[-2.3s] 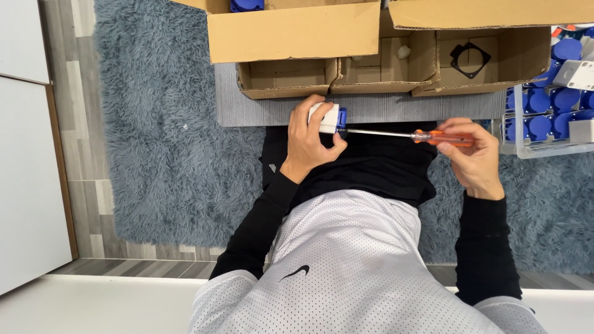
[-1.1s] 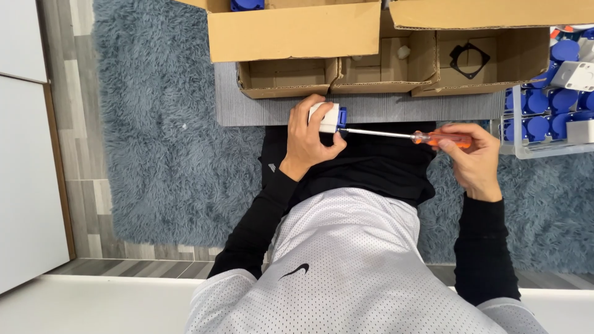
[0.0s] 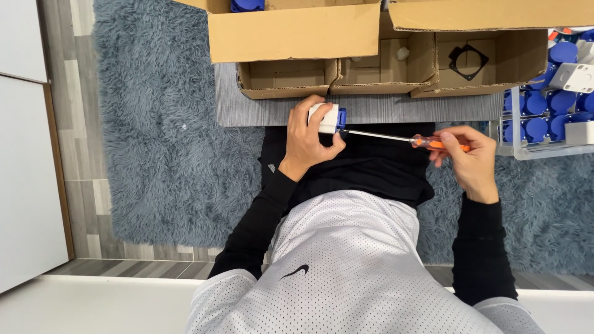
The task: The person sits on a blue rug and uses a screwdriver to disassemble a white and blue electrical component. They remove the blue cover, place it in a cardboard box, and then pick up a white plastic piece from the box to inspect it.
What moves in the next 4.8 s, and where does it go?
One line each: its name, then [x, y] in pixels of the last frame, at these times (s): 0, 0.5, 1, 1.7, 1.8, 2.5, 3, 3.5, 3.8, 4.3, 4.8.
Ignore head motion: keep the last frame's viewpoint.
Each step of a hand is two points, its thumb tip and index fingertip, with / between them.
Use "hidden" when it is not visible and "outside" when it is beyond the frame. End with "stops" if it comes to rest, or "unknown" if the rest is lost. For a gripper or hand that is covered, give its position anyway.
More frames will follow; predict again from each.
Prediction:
orange-handled screwdriver: [414, 141] [414, 137] [417, 139] [416, 138] [415, 139] [420, 140] [429, 136] [430, 130] [431, 136] [427, 143] [423, 141]
left hand: [337, 130]/[329, 107] [337, 130]/[329, 106] [337, 129]/[329, 106] [337, 130]/[329, 105] [338, 130]/[330, 105] [342, 127]/[342, 114] [320, 95]/[317, 97] [346, 143]/[336, 128] [330, 125]/[339, 118] [344, 138]/[343, 109] [346, 137]/[350, 118]
right hand: [442, 132]/[436, 135] [450, 145]/[438, 129] [441, 149]/[448, 139] [438, 150]/[445, 136] [434, 152]/[440, 131] [447, 153]/[452, 138] [458, 149]/[463, 137] [463, 145]/[467, 133] [474, 142]/[479, 134] [470, 144]/[476, 139] [463, 142]/[467, 136]

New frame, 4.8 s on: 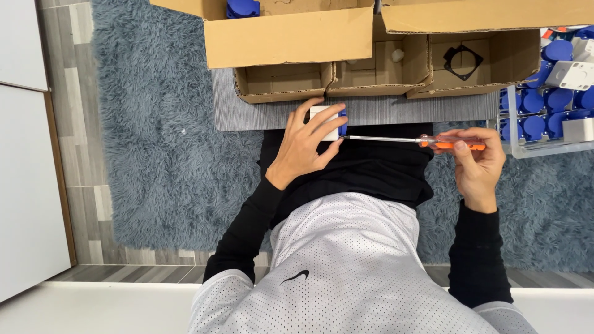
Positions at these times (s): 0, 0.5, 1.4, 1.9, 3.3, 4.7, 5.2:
right hand: [458, 141]/[462, 136] [447, 141]/[450, 134] [442, 149]/[449, 136] [442, 140]/[440, 134] [445, 141]/[444, 134] [441, 143]/[443, 136] [448, 139]/[443, 135]

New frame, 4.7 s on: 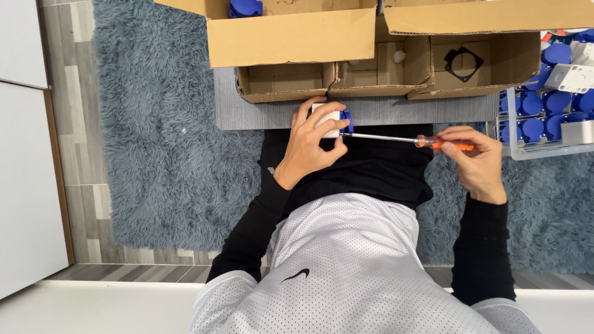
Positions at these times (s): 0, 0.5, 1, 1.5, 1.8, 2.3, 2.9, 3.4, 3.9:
orange-handled screwdriver: [414, 141] [418, 141] [418, 141] [424, 145] [432, 139] [436, 137] [422, 147] [417, 142] [415, 142]
left hand: [340, 137]/[345, 127] [344, 135]/[345, 126] [353, 137]/[348, 120] [321, 105]/[320, 97] [303, 89]/[289, 91] [335, 130]/[343, 118] [339, 139]/[344, 117] [346, 136]/[347, 118] [345, 135]/[354, 122]
right hand: [441, 145]/[443, 138] [448, 140]/[443, 137] [451, 145]/[446, 137] [464, 149]/[456, 142] [466, 156]/[462, 140] [486, 144]/[480, 141] [471, 147]/[466, 143] [462, 141]/[460, 139] [446, 146]/[445, 140]

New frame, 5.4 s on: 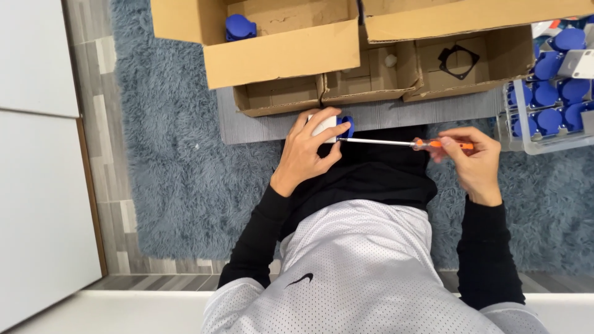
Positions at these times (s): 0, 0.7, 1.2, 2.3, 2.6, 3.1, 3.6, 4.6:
right hand: [442, 138]/[440, 135] [441, 143]/[443, 137] [443, 137]/[438, 131] [435, 149]/[443, 137] [446, 131]/[437, 138] [441, 135]/[433, 130] [441, 148]/[444, 140] [452, 150]/[457, 140]

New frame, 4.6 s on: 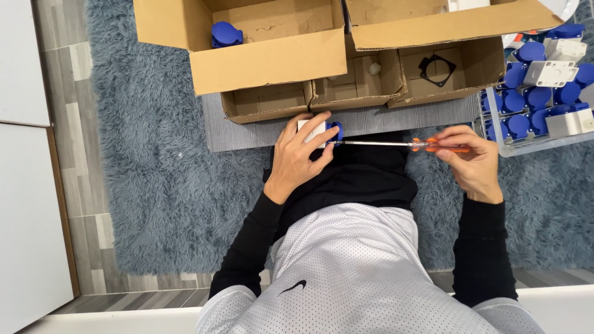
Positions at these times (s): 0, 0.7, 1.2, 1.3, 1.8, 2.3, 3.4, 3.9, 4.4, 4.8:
orange-handled screwdriver: [407, 145] [409, 146] [348, 180] stops
blue socket cover with black insert: [335, 132] [329, 129] [327, 134] [327, 134] [329, 134] [349, 137] [339, 173] [335, 179] [325, 183] [325, 176]
black rubber gasket: hidden hidden hidden hidden hidden hidden [338, 174] [340, 179] [477, 100] [420, 84]
left hand: [331, 139]/[336, 129] [328, 140]/[333, 137] [267, 97]/[265, 105] [274, 106]/[269, 107] [323, 146]/[321, 131] [326, 149]/[325, 138] [353, 195]/[333, 159] [347, 199]/[334, 164] [336, 201]/[329, 170] [315, 175]/[329, 154]
right hand: [436, 153]/[440, 143] [441, 155]/[446, 148] [369, 183]/[366, 171] [364, 184]/[362, 173] [325, 152]/[326, 122] [350, 150]/[359, 125] [347, 189]/[350, 182] [349, 186]/[351, 186] [490, 113]/[504, 105] [378, 149]/[383, 143]

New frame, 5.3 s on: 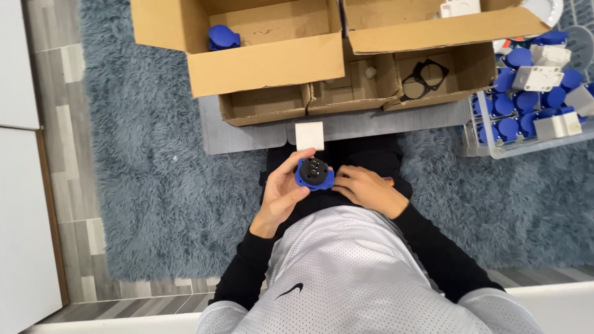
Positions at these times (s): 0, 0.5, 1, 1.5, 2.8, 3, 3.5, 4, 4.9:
orange-handled screwdriver: [354, 181] [368, 175] [377, 174] [382, 171] [375, 175] [379, 175] [370, 183] stops
blue socket cover with black insert: [315, 173] [302, 170] [305, 171] [312, 174] [312, 172] [314, 173] [311, 178] stops
left hand: [313, 190]/[315, 149] [312, 190]/[296, 157] [325, 184]/[310, 158] [333, 178]/[324, 160] [328, 173]/[322, 161] [331, 175]/[325, 162] [327, 179]/[326, 171] [320, 174]/[313, 163] [320, 177]/[318, 167]
right hand: [335, 190]/[335, 187] [366, 179]/[358, 172] [364, 174]/[353, 168] [370, 167]/[355, 168] [359, 174]/[348, 169] [359, 174]/[348, 170] [351, 185]/[339, 178] [349, 180]/[342, 175] [346, 182]/[341, 177]

